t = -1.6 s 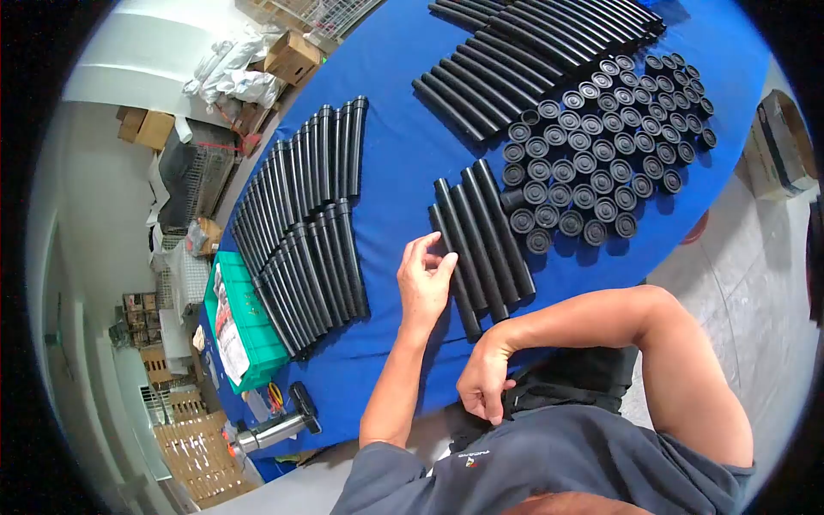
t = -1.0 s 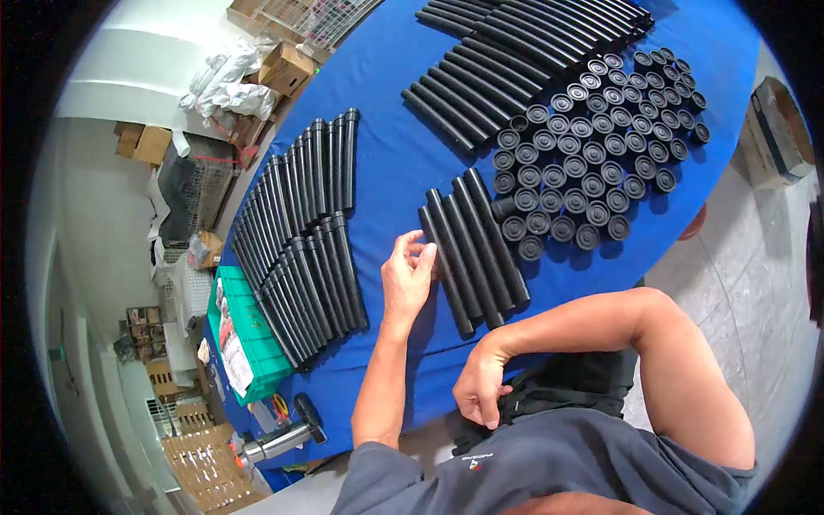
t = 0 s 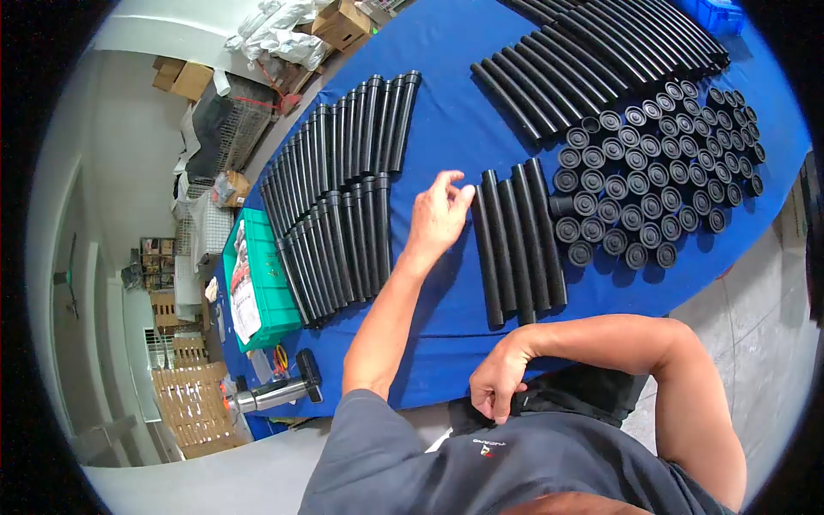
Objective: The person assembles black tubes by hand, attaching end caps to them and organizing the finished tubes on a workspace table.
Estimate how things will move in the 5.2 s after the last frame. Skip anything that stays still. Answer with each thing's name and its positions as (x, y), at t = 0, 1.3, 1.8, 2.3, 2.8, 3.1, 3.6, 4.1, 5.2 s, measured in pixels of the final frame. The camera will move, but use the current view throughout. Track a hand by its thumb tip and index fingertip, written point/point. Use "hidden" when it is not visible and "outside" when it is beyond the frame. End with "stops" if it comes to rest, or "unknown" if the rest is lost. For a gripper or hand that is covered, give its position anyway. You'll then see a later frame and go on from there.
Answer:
black plastic tube: (505, 100) (505, 100) (492, 89) (487, 87) (462, 89) (446, 115) (421, 184) (417, 247) (428, 285)
bunch of black plastic tubes: (529, 89) (529, 90) (525, 92) (520, 97) (483, 95) (466, 120) (445, 180) (443, 237) (465, 283)
left hand: (470, 188)/(460, 175) (560, 112)/(552, 90) (559, 109)/(551, 86) (552, 98)/(544, 85) (498, 113)/(505, 94) (478, 140)/(487, 119) (461, 206)/(466, 181) (463, 265)/(463, 235) (453, 303)/(439, 271)
right hand: (504, 425)/(504, 417) (504, 426)/(502, 416) (503, 425)/(503, 416) (501, 425)/(498, 414) (501, 424)/(498, 413) (501, 424)/(499, 413) (504, 425)/(498, 416) (502, 425)/(497, 416) (496, 453)/(496, 448)

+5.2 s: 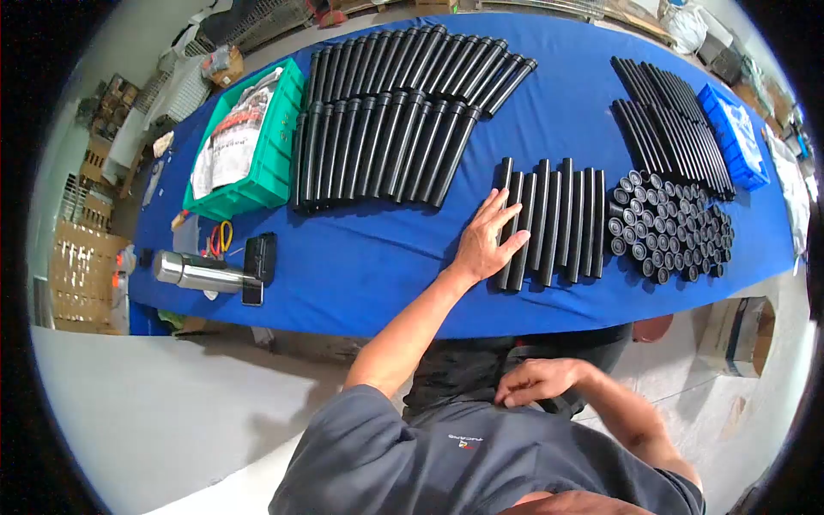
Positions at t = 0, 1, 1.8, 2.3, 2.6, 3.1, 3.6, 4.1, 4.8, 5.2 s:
left hand: (527, 235)/(518, 206) (527, 233)/(515, 208) (524, 229)/(514, 206) (522, 230)/(515, 208) (520, 231)/(515, 209) (519, 229)/(516, 208) (519, 230)/(517, 209) (517, 227)/(517, 209) stops
right hand: (510, 400)/(501, 399) (544, 324)/(549, 308) (498, 345)/(505, 331) (494, 339)/(492, 320) (489, 332)/(488, 317) (458, 336)/(454, 323) (483, 389)/(476, 379) (633, 240)/(633, 233) (620, 215)/(610, 206) (618, 214)/(614, 204)

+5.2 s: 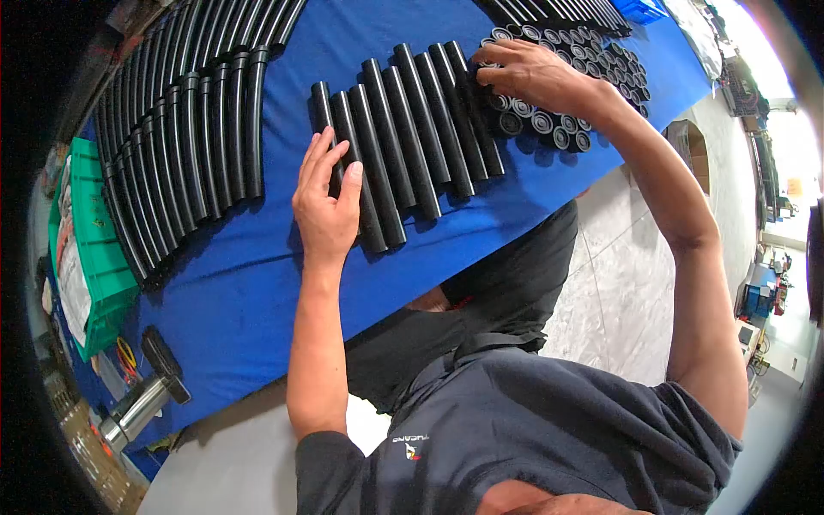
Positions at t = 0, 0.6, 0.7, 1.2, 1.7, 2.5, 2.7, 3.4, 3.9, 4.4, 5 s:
black plastic tube: (331, 148) (331, 148) (331, 148) (331, 148) (331, 148) (328, 112) (327, 106) (342, 226) (350, 248) (346, 265) (366, 263)
bunch of black plastic tubes: (377, 161) (377, 161) (377, 161) (377, 161) (377, 161) (374, 112) (371, 104) (385, 108) stops
black round end cap: hidden (481, 71) (488, 53) (542, 173) stops
left hand: (354, 165)/(345, 143) (354, 165)/(347, 144) (354, 165)/(346, 144) (358, 163)/(350, 144) (416, 248)/(377, 167) (414, 189)/(403, 129) (412, 184)/(381, 110) (367, 254)/(327, 218) (363, 243)/(340, 223) (367, 290)/(339, 274) (376, 273)/(363, 232)
right hand: (497, 87)/(486, 76) (492, 76)/(491, 67) (503, 63)/(501, 52) (538, 186)/(554, 152) (500, 235)/(507, 197) (431, 186)/(433, 139) (430, 181)/(432, 132) (428, 292)/(417, 259) (419, 264)/(395, 234) (416, 279)/(401, 261) (427, 275)/(403, 244)

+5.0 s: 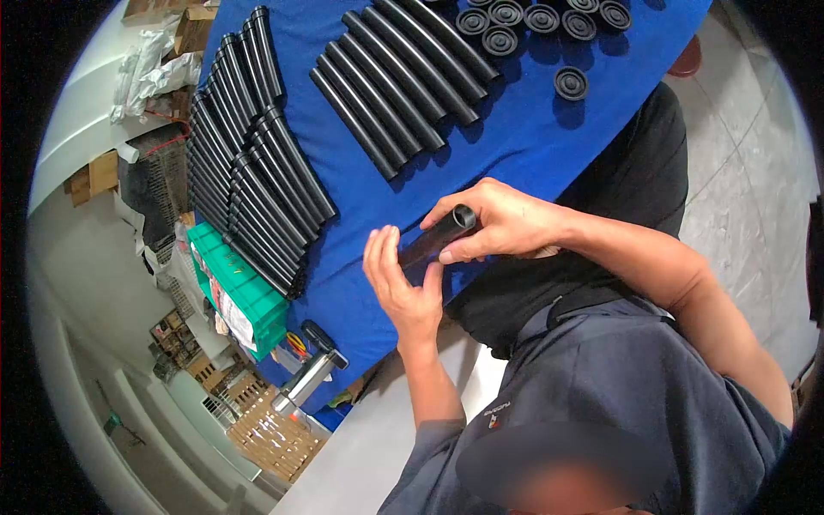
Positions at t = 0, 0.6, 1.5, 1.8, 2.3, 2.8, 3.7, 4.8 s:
black plastic tube: (433, 241) (431, 247) (419, 260) (420, 253) (423, 254) (419, 246) (399, 245) (387, 246)
black round end cap: (570, 84) (570, 84) (570, 84) (570, 84) (570, 84) (570, 84) (570, 84) (472, 206)
left hand: (432, 255)/(394, 232) (437, 264)/(418, 235) (391, 276)/(408, 257) (419, 273)/(407, 267) (430, 265)/(413, 244) (427, 260)/(410, 243) (401, 255)/(401, 226) (418, 236)/(400, 219)
right hand: (450, 262)/(430, 232) (447, 258)/(428, 231) (451, 258)/(421, 238) (449, 260)/(430, 235) (451, 263)/(415, 232) (446, 248)/(424, 221) (525, 177)/(507, 124) (468, 229)/(448, 198)

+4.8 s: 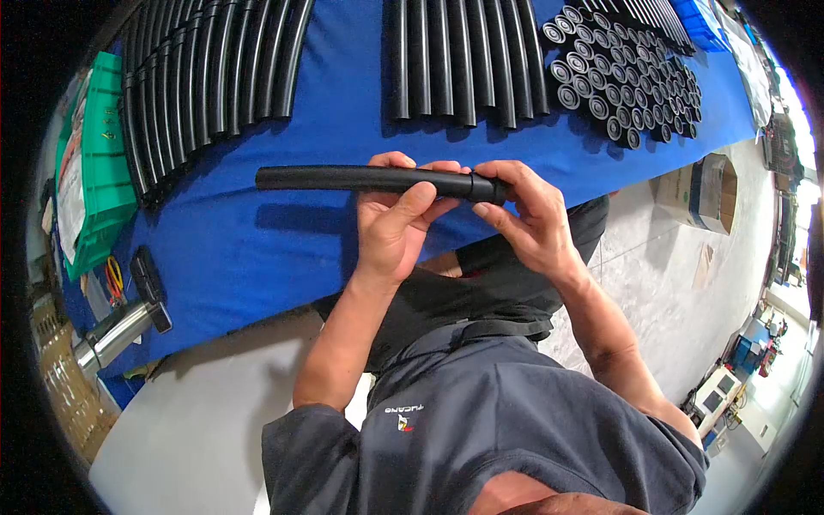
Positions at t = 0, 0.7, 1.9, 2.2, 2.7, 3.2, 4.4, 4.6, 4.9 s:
black plastic tube: (373, 179) (375, 176) (366, 181) (373, 183) (383, 195) (383, 199) stops
black round end cap: (488, 191) (491, 191) (472, 182) (477, 186) (482, 197) (477, 213) (476, 221) (474, 218) (479, 223)
left hand: (429, 187)/(412, 160) (429, 184)/(416, 157) (358, 185)/(356, 157) (360, 193)/(355, 164) (356, 210)/(347, 180) (361, 208)/(354, 180) (361, 207)/(356, 178) (358, 204)/(352, 176) (367, 210)/(361, 178)
right hand: (480, 209)/(482, 170) (480, 207)/(484, 169) (447, 193)/(454, 155) (450, 203)/(453, 171) (453, 215)/(458, 178) (449, 234)/(449, 192) (450, 233)/(452, 197) (446, 231)/(448, 195) (456, 238)/(452, 201)

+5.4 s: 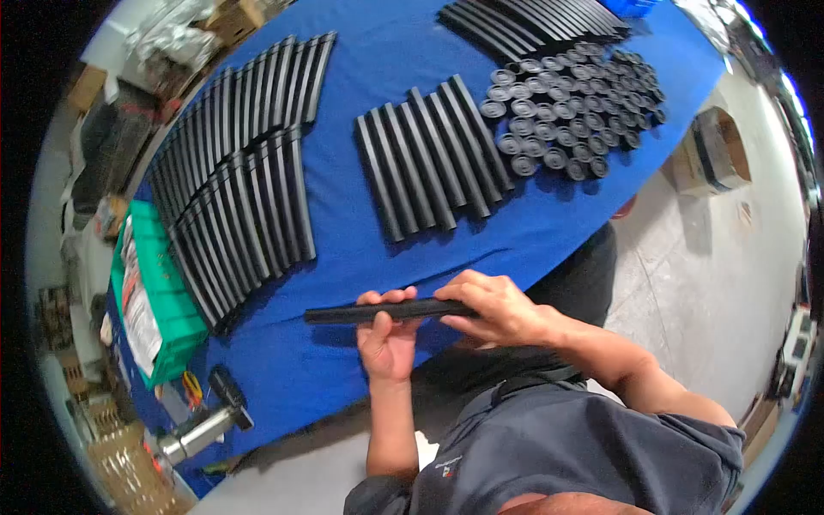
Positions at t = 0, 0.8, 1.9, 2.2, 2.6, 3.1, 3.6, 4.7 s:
black round end cap: (460, 308) (458, 308) (477, 304) (477, 305) (477, 301) (475, 308) (480, 298) (479, 301)

